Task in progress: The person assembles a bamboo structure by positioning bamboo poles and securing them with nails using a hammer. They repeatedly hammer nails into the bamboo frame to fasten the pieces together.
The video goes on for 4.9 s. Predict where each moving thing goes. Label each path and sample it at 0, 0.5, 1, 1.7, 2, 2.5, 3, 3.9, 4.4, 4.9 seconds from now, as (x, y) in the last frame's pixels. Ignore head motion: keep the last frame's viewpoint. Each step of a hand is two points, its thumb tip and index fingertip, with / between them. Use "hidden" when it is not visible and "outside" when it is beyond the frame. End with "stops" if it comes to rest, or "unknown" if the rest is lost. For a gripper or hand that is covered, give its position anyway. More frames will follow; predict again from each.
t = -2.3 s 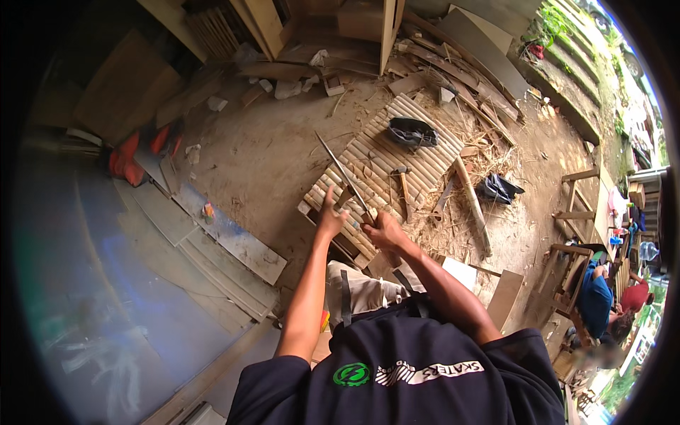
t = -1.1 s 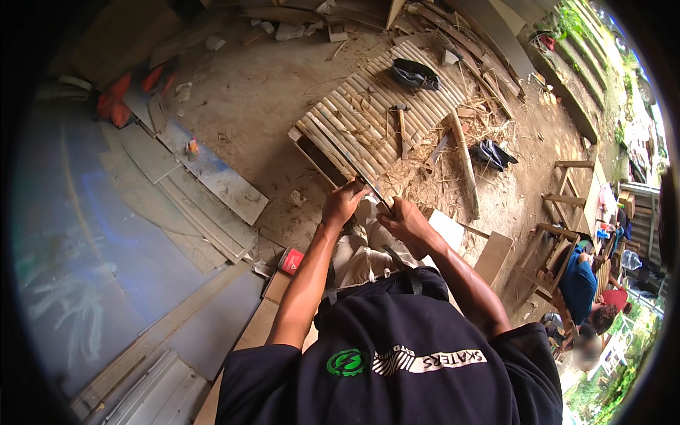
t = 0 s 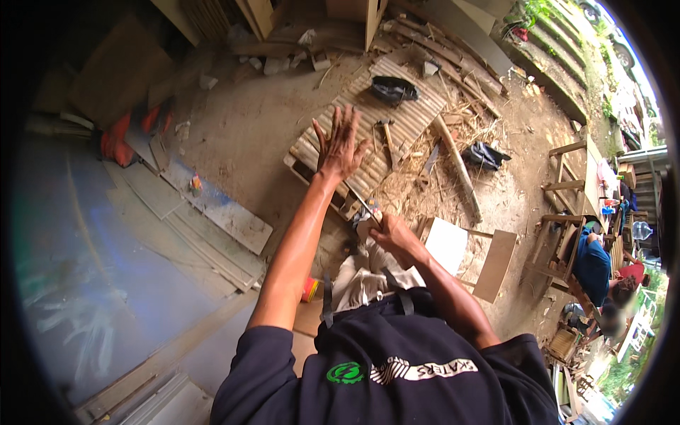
machete with wooden handle: (355, 194) (342, 197) (324, 210) (318, 209) (316, 208) (310, 209) (315, 209) (309, 214) (318, 225) (327, 219)
split bamboo slat: hidden hidden (338, 207) (337, 207) (338, 204) (331, 205) (337, 206) (337, 208) (327, 213) (322, 215)
left hand: (373, 136)/(361, 105) (356, 146)/(343, 114) (315, 202)/(314, 204) (312, 213)/(315, 213) (310, 208)/(314, 209) (298, 209)/(301, 212) (308, 213)/(314, 215) (307, 218)/(311, 220) (292, 227)/(296, 229) (285, 231)/(288, 235)
right hand: (370, 229)/(385, 230) (361, 236)/(373, 231) (346, 241)/(358, 235) (341, 245)/(350, 238) (339, 242)/(349, 237) (328, 241)/(338, 238) (338, 244)/(348, 237) (339, 243)/(347, 235) (337, 245)/(348, 241) (339, 243)/(352, 245)

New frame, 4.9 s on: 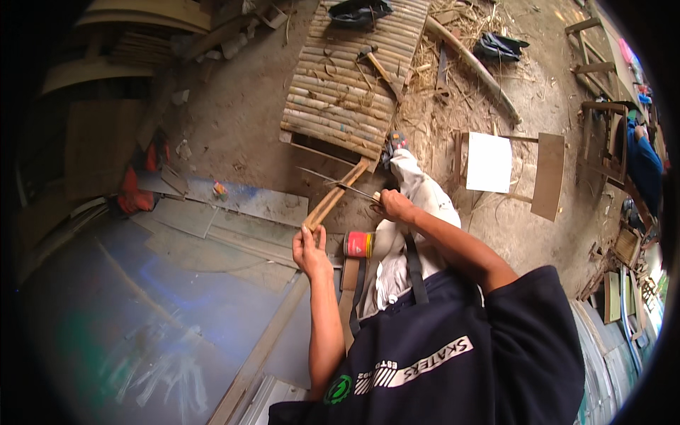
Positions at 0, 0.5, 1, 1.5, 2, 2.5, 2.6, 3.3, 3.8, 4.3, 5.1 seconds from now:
machete with wooden handle: (346, 187) (348, 195) (321, 211) (322, 208) (325, 213) (330, 213) (337, 205) (354, 188) (362, 183) (369, 180) (360, 167)
split bamboo slat: (335, 193) (337, 191) (346, 188) (348, 190) (347, 190) (345, 190) (343, 190) (338, 195) stops
left hand: (301, 229)/(307, 229) (307, 222)/(305, 213) (321, 217)/(323, 210) (326, 220)/(327, 213) (325, 224)/(326, 218) (317, 221)/(322, 218) (317, 220)/(322, 217) (308, 230)/(312, 227) (303, 234)/(305, 226) (299, 234)/(302, 227) (303, 230)/(305, 220)
right hand: (368, 208)/(383, 204) (382, 215)/(395, 207) (357, 232)/(373, 222) (361, 231)/(375, 222) (364, 233)/(379, 228) (364, 236)/(378, 230) (367, 232)/(384, 228) (374, 211)/(387, 210) (384, 206)/(395, 203) (393, 199)/(403, 194) (407, 189)/(420, 186)

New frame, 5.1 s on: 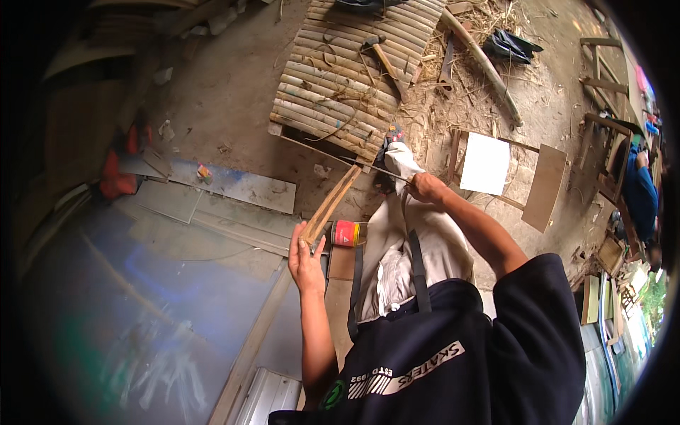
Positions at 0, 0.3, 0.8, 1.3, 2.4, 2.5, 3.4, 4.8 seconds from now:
machete with wooden handle: (356, 163) (365, 119) (353, 90) (404, 118) (422, 176) (391, 149) (373, 147) (355, 91)
split bamboo slat: (331, 202) (328, 189) (297, 179) (293, 166) (244, 149) (244, 146) (272, 157) (329, 156)
left hand: (299, 241)/(300, 228) (289, 224)/(291, 214) (252, 216)/(258, 211) (232, 209)/(239, 201) (186, 146)/(195, 144) (183, 147)/(192, 145) (210, 149)/(219, 147) (288, 160)/(294, 159)
right hand: (404, 189)/(417, 186) (393, 145)/(403, 136) (386, 114)/(377, 93) (437, 143)/(425, 126) (407, 189)/(412, 193) (386, 176)/(395, 179) (372, 168)/(386, 168) (364, 168)/(367, 166)

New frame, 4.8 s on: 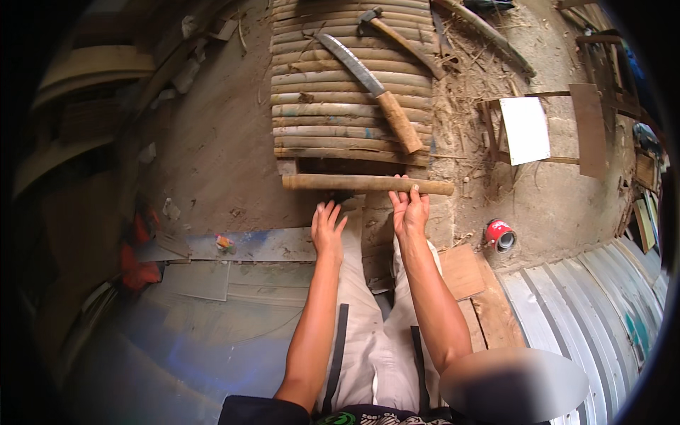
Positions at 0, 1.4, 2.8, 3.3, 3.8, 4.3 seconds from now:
split bamboo slat: (367, 184) (355, 172) (350, 169) (342, 173) stops
left hand: (319, 206)/(324, 202) (312, 167)/(310, 168) (337, 172)/(325, 156) (360, 175)/(341, 147) (366, 148)/(353, 122) (369, 161)/(371, 147)
right hand: (416, 185)/(417, 180) (424, 178)/(429, 174) (413, 152)/(431, 140) (414, 182)/(426, 171) (386, 144)/(408, 121) (395, 141)/(412, 119)

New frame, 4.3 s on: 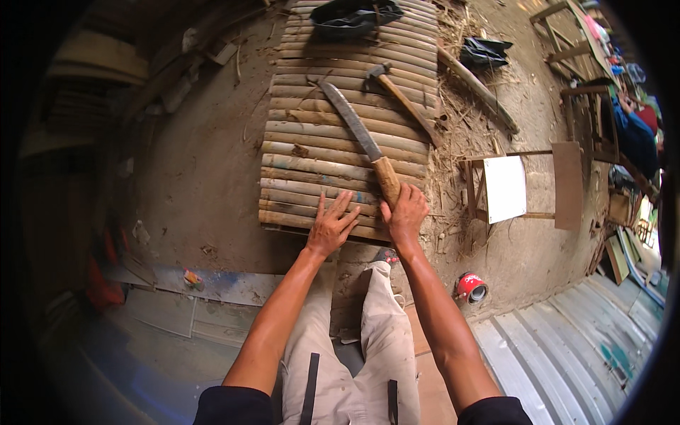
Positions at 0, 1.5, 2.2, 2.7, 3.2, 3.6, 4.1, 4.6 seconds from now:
split bamboo slat: (319, 224) (355, 234) (337, 227) (308, 222) stops
left hand: (354, 222)/(359, 208) (282, 220)/(273, 201) (275, 219)/(265, 196) (278, 205)/(277, 190) (283, 128)/(285, 115) (316, 68)/(323, 52) (338, 38)/(346, 24) (335, 49)/(347, 24)
right hand: (383, 203)/(403, 183) (290, 239)/(290, 212) (336, 203)/(335, 199) (375, 204)/(378, 195) (355, 148)/(363, 133) (364, 93)/(384, 75) (355, 29)/(366, 20) (345, 31)/(356, 28)

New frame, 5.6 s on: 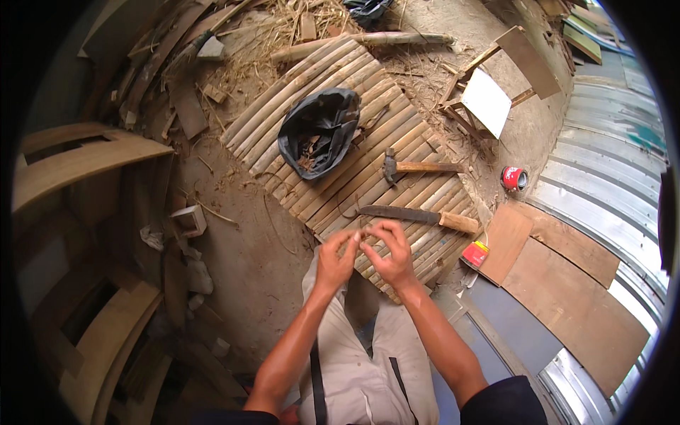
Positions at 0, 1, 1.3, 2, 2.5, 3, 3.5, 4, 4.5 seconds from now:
machete with wooden handle: (421, 216) (414, 225) (398, 240) (394, 231) stops
split bamboo slat: (430, 274) (430, 274) (430, 274) (430, 274) (430, 274) (430, 274) (456, 222) stops
claw hammer with wooden handle: (419, 167) (419, 167) (419, 167) (403, 160) (439, 225) (451, 286) (443, 285) (454, 279) (452, 279)
small metal nail: (360, 233) (378, 276) (372, 275) (344, 246) (384, 246) (464, 238) (464, 221) stops
left hand: (358, 236)/(359, 229) (375, 275)/(373, 270) (373, 274)/(369, 270) (343, 247)/(341, 244) (386, 247)/(383, 242) (465, 240)/(461, 236) (463, 225)/(464, 222) stops
right hand: (364, 245)/(370, 229) (413, 233)/(425, 221) (391, 250)/(404, 237) (419, 172)/(425, 155) (442, 247)/(437, 252) (445, 301)/(433, 308) (438, 299)/(425, 308) (452, 293)/(439, 302) (450, 295)/(438, 304)

